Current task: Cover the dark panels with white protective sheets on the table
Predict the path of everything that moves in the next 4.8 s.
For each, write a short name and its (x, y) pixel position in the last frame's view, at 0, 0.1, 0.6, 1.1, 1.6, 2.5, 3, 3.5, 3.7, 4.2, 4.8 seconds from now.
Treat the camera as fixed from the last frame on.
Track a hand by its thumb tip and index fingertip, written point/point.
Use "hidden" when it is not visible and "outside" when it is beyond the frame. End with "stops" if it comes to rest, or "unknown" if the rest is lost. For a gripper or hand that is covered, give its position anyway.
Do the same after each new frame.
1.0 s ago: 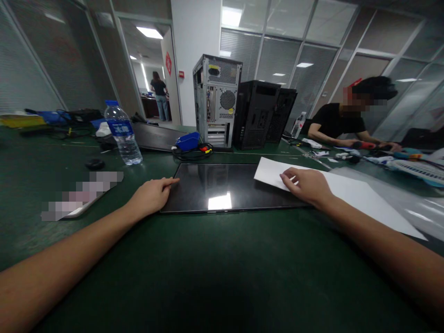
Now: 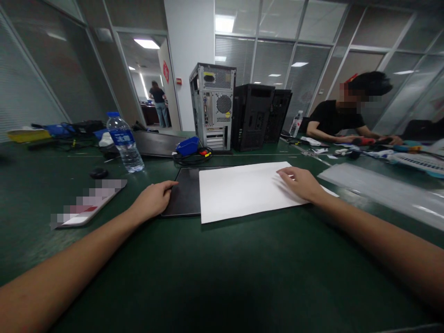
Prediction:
opaque white sheet: (253, 189) (249, 190) (230, 188) stops
glossy translucent film with tabs: (388, 191) (388, 191) (388, 191) (388, 191) (388, 191) (377, 193) (370, 192) (362, 190) (328, 186) (309, 186) (263, 196)
left hand: (170, 190)/(178, 183) (170, 189)/(177, 184) (183, 194)/(179, 184) (178, 192)/(176, 186) (176, 193)/(175, 185) (178, 193)/(179, 186) (179, 194)/(180, 186) (183, 198)/(180, 186) stops
right hand: (281, 174)/(278, 174) (282, 177)/(280, 177) (276, 182)/(273, 182) (288, 178)/(285, 176) (303, 172)/(304, 168) (315, 179)/(312, 173) (301, 178)/(304, 175) (299, 170)/(300, 161) (284, 175)/(280, 166) (289, 179)/(293, 177) (286, 180)/(288, 181)

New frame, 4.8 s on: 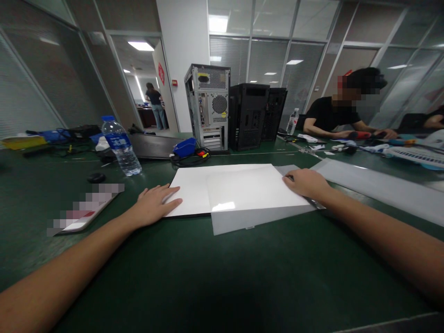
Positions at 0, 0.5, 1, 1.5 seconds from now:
glossy translucent film with tabs: (260, 195) (247, 196) (242, 193) (241, 195)
right hand: (283, 178)/(286, 179) (280, 179)/(279, 180) (275, 183)/(274, 172) (284, 177)/(283, 177)

